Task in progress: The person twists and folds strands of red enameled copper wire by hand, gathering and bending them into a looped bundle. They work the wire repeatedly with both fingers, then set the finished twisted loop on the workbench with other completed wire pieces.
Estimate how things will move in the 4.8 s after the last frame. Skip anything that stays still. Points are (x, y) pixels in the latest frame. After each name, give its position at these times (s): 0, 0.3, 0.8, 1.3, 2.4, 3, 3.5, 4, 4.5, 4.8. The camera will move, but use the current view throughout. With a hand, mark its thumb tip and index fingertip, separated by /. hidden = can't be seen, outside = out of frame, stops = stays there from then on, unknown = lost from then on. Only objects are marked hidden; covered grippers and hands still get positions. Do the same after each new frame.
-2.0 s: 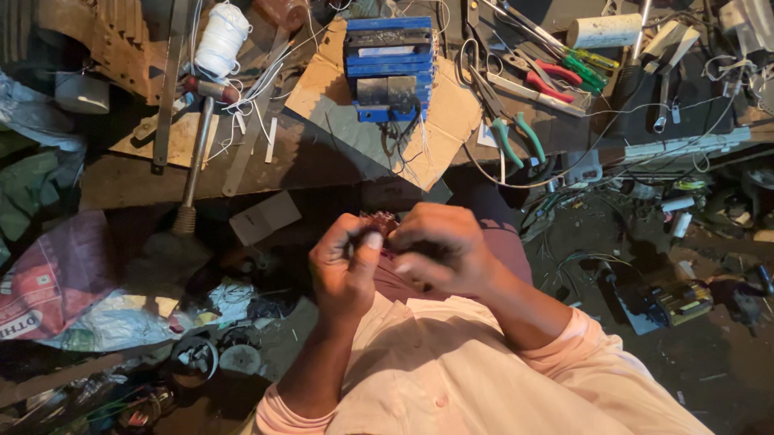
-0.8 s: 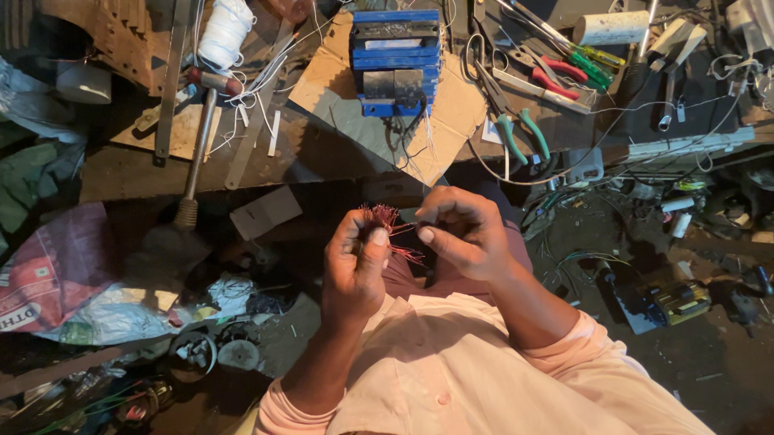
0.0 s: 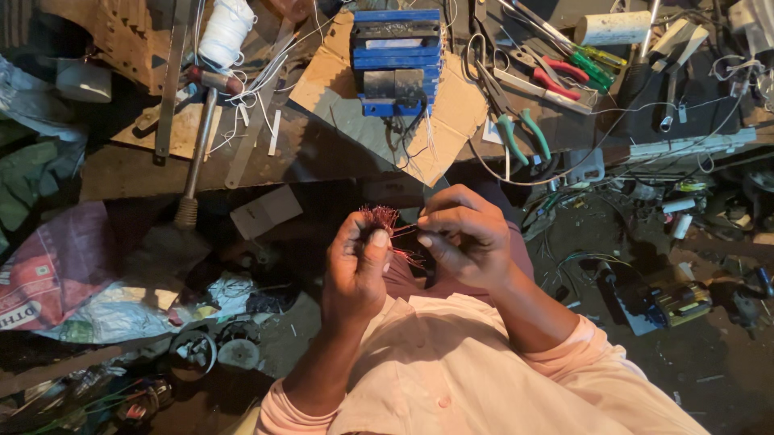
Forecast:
bundle of red enameled copper wire: (383, 227) (384, 227) (384, 228) (383, 229) (388, 232) (403, 237) (402, 237) (391, 232) stops
left hand: (382, 233)/(387, 238) (381, 233)/(388, 238) (381, 233)/(388, 238) (381, 234)/(389, 236) (386, 236)/(393, 236) (398, 241)/(401, 237) (400, 239)/(400, 241) (393, 237)/(396, 241) stops
right hand: (422, 235)/(424, 224) (415, 244)/(427, 234) (412, 249)/(412, 240) (425, 254)/(411, 243) (410, 252)/(408, 243) (419, 242)/(417, 228) (421, 243)/(426, 237) (443, 246)/(435, 230) (427, 251)/(430, 235) (428, 255)/(433, 245)

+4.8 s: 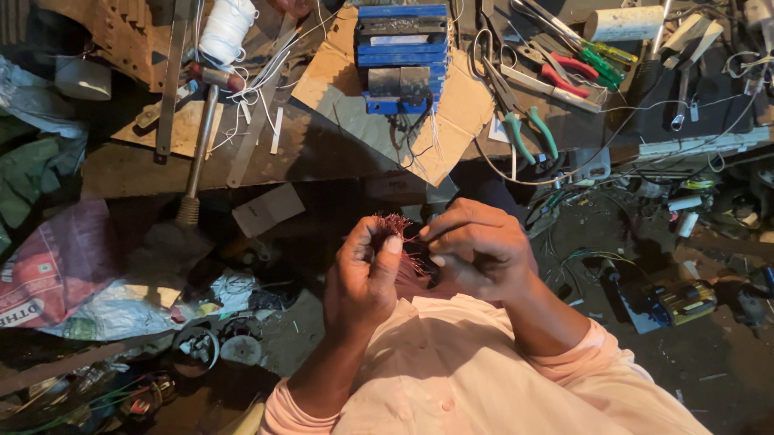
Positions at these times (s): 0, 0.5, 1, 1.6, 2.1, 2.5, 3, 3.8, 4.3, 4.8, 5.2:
bundle of red enameled copper wire: (395, 232) (404, 238) (404, 236) (395, 234) (395, 233) (411, 237) (406, 236) (407, 239) (414, 243) stops
left hand: (394, 240)/(398, 238) (403, 244)/(403, 242) (405, 242)/(403, 242) (395, 238)/(397, 240) (393, 237)/(397, 239) (408, 247)/(410, 243) (403, 237)/(405, 238) (404, 245)/(404, 247) (411, 247)/(406, 247) stops
right hand: (433, 256)/(438, 247) (432, 243)/(430, 231) (424, 241)/(427, 239) (446, 229)/(444, 227) (436, 251)/(424, 239) (428, 248)/(429, 236) (429, 246)/(430, 242) (447, 251)/(433, 239) (436, 242)/(437, 230) (441, 243)/(440, 241) (442, 248)/(435, 229)

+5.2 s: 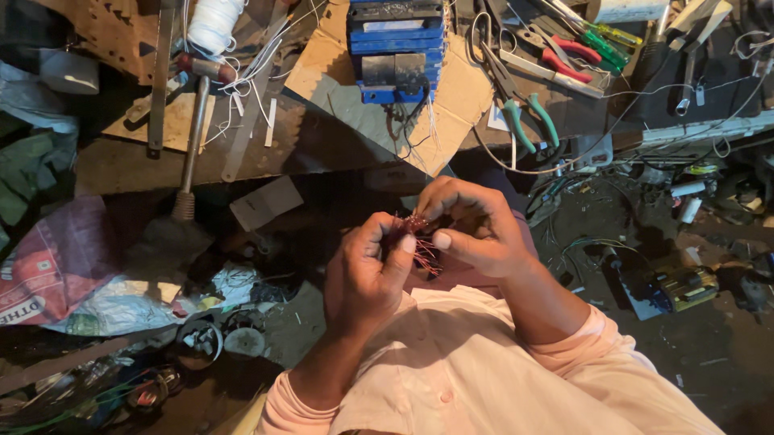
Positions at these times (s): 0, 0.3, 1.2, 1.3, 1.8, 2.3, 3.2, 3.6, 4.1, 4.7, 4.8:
left hand: (412, 238)/(408, 238) (413, 239)/(407, 241) (415, 244)/(411, 246) (415, 244)/(412, 247) (401, 238)/(393, 241) (402, 238)/(399, 243) (401, 239)/(395, 242) stops
right hand: (441, 241)/(433, 221) (432, 231)/(435, 229) (429, 238)/(430, 228) (430, 237)/(434, 233) (448, 232)/(444, 222) (453, 249)/(436, 224) (433, 267)/(430, 249) (445, 263)/(442, 239) (443, 265)/(441, 239) (439, 264)/(440, 236) (431, 260)/(436, 219)

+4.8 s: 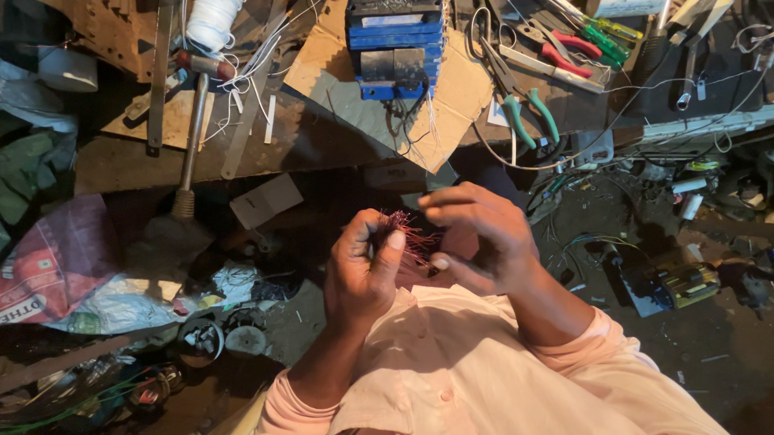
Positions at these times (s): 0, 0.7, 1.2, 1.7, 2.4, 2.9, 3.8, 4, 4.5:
bundle of red enameled copper wire: (402, 230) (413, 235) (416, 237) (413, 233) (405, 234) (411, 238) stops
left hand: (397, 233)/(392, 238) (408, 236)/(404, 239) (417, 239)/(409, 240) (401, 233)/(399, 229) (395, 231)/(396, 231) (407, 235)/(403, 236) (406, 238)/(404, 234) (404, 237)/(402, 229) (408, 243)/(406, 239)
right hand: (431, 256)/(436, 214) (433, 234)/(426, 221) (428, 231)/(430, 227) (428, 225)/(431, 225) (439, 232)/(433, 221) (426, 231)/(425, 229) stops

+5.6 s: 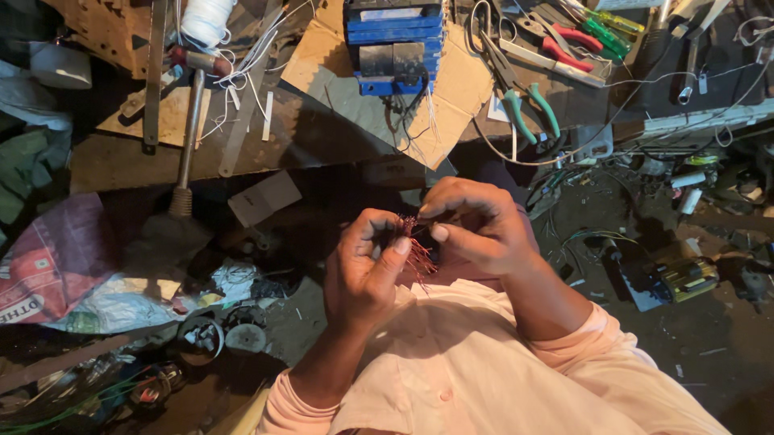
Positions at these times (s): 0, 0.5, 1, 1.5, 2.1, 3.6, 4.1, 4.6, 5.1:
right hand: (437, 232)/(429, 218) (431, 231)/(433, 229) (425, 252)/(427, 246) (425, 238)/(430, 233) (435, 232)/(434, 227) (427, 236)/(427, 232) (439, 248)/(432, 237) (443, 250)/(429, 224) (435, 223)/(428, 223)

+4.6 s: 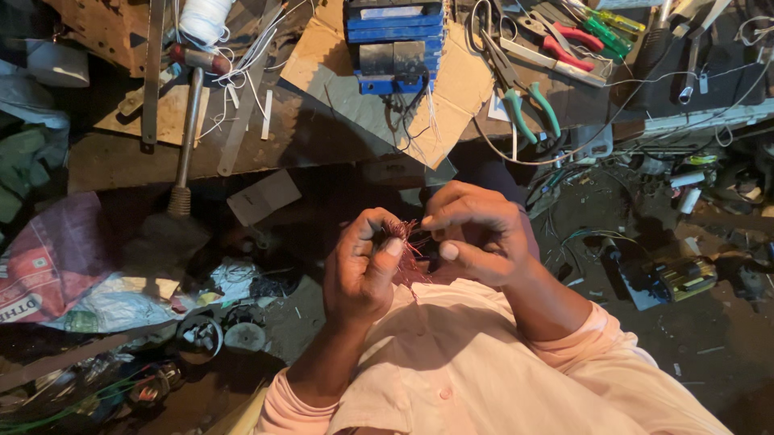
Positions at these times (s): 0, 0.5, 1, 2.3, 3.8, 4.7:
right hand: (443, 250)/(430, 224) (436, 223)/(429, 222) (432, 238)/(421, 237) (446, 251)/(432, 233) (431, 236)/(426, 227) (423, 235)/(428, 229)

